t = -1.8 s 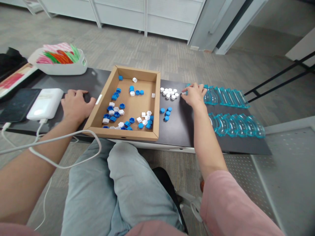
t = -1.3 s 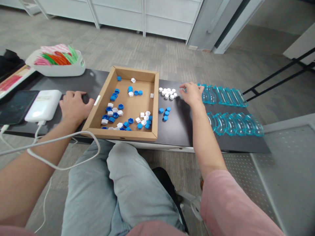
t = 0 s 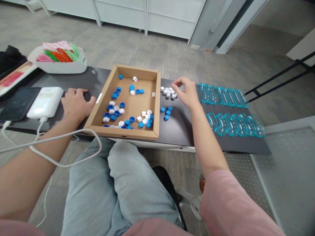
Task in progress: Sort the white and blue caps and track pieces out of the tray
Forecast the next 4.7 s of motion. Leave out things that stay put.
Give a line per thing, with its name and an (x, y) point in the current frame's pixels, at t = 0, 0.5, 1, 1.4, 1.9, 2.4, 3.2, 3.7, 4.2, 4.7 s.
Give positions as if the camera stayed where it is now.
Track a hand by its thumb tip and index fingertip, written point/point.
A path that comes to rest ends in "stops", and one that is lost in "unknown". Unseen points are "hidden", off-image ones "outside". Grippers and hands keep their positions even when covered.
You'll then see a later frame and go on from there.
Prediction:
white hexagonal cap: (144, 113) (144, 114) (146, 104) (176, 90) (177, 97) (176, 97) (174, 96) hidden hidden hidden
white hexagonal cap: (139, 119) (139, 119) (139, 119) (139, 119) (139, 119) (139, 119) (144, 108) (171, 85) (171, 96) (171, 97)
right hand: (170, 87)/(168, 87) (143, 119)/(143, 121) (146, 108)/(142, 104) (173, 94)/(171, 90) (179, 102)/(177, 94) (159, 97)/(158, 95) (142, 115)/(139, 111) (161, 89)/(164, 81) (170, 100)/(169, 98) (171, 101)/(170, 95)

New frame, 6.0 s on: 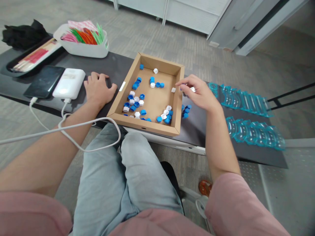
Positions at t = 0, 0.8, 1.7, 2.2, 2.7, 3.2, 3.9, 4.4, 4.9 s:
blue hexagonal cap: (143, 112) (143, 112) (149, 107) (190, 99) (190, 103) (188, 105) hidden hidden hidden
blue hexagonal cap: (142, 96) (142, 96) (142, 96) (142, 96) (142, 96) (142, 96) (142, 96) (147, 99) (197, 91)
right hand: (176, 87)/(175, 87) (185, 93)/(189, 94) (152, 110)/(149, 108) (186, 105)/(189, 100) (185, 113)/(183, 102) (183, 115)/(181, 106) (149, 100)/(145, 95) (150, 103)/(144, 101) (189, 95)/(193, 91)

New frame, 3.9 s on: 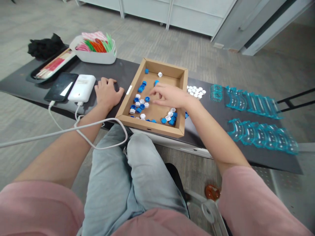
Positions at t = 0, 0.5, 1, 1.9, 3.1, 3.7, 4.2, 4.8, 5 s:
blue hexagonal cap: (147, 99) (152, 102) (201, 94) (188, 108) hidden hidden hidden hidden hidden
blue hexagonal cap: hidden hidden hidden hidden (137, 101) (169, 105) (195, 107) hidden hidden
right hand: (153, 102)/(150, 98) (154, 105)/(149, 103) (193, 98)/(197, 94) (183, 118)/(183, 112) (146, 111)/(140, 111) (192, 93)/(197, 92) (191, 100)/(195, 101) (141, 113)/(139, 112) (141, 113)/(139, 111)

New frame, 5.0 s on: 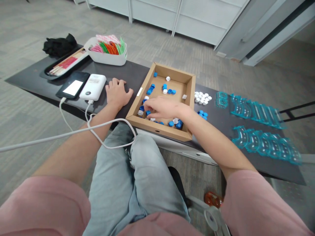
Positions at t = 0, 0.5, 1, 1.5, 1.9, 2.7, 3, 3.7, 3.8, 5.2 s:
blue hexagonal cap: (148, 112) (202, 103) (197, 111) (194, 110) (195, 110) hidden hidden hidden hidden hidden
white hexagonal cap: (161, 108) (161, 108) (161, 108) (161, 108) (161, 108) (161, 108) (159, 109) (211, 103) (210, 102) hidden
white hexagonal cap: (153, 119) (153, 119) (153, 119) (153, 119) (153, 119) (153, 119) (153, 119) (153, 119) (153, 119) (170, 105)
right hand: (149, 114)/(147, 112) (196, 107)/(197, 102) (198, 109)/(196, 108) (193, 110)/(193, 109) (193, 109)/(194, 110) (181, 98)/(181, 97) (159, 110)/(155, 110) (208, 108)/(207, 100) (208, 107)/(207, 98) (171, 110)/(164, 107)

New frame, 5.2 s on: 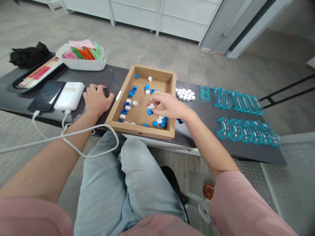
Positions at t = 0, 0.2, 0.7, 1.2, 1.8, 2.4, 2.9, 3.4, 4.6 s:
white hexagonal cap: (151, 106) (150, 107) (193, 87) (193, 99) stops
right hand: (153, 110)/(146, 108) (150, 111)/(144, 110) (185, 92)/(187, 87) (191, 104)/(191, 98) (190, 103)/(190, 101) (190, 100)/(190, 100) (189, 102)/(190, 102) (191, 100)/(192, 103) (188, 97)/(188, 98)

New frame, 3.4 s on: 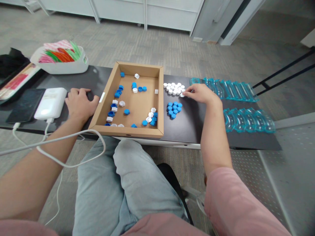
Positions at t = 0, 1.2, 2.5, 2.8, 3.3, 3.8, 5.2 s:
blue hexagonal cap: (127, 112) (127, 112) (169, 103) (170, 103) (167, 110) hidden hidden
white hexagonal cap: (122, 104) (122, 104) (122, 104) (122, 104) (122, 104) (122, 104) (132, 99)
right hand: (181, 94)/(184, 97) (178, 91)/(178, 92) (168, 101)/(170, 100) (167, 99)/(168, 101) (165, 109)/(164, 108) (165, 116)/(166, 112) (131, 104)/(130, 100)

